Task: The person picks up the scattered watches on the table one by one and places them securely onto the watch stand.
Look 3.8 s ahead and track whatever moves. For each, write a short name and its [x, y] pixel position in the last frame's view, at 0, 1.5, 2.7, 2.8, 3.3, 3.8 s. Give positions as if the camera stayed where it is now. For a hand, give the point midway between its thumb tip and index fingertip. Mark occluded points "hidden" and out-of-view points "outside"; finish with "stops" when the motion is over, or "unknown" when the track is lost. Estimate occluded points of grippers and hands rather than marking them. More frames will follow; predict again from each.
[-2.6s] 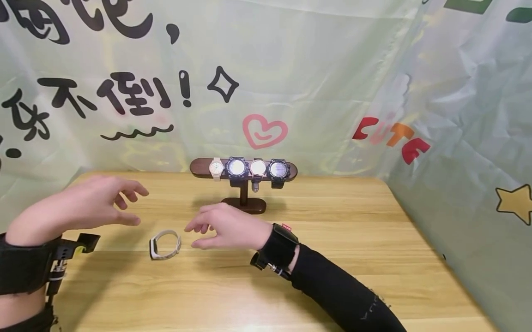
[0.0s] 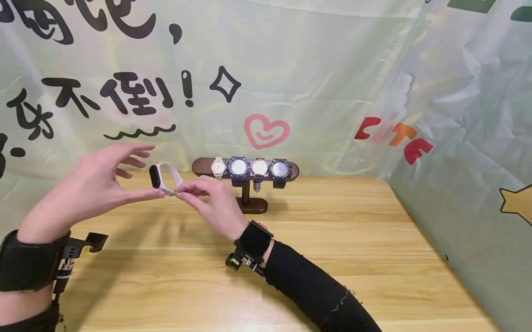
white fitness band with black screen: [165, 178] [168, 174] [175, 176] [175, 177] [179, 184] [181, 188]
left hand: [163, 172] [168, 175] [165, 185] [167, 184] [179, 183] [187, 192]
right hand: [180, 195] [185, 185] [194, 172] [194, 172] [191, 179] [190, 182]

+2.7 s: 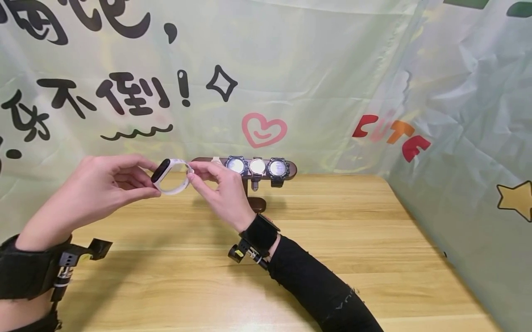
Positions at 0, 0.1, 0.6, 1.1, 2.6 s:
white fitness band with black screen: [171, 176] [172, 177] [175, 184] [178, 188] [179, 168]
left hand: [162, 185] [164, 184] [176, 184] [184, 192] [182, 169]
right hand: [191, 172] [190, 172] [188, 179] [187, 182] [299, 169]

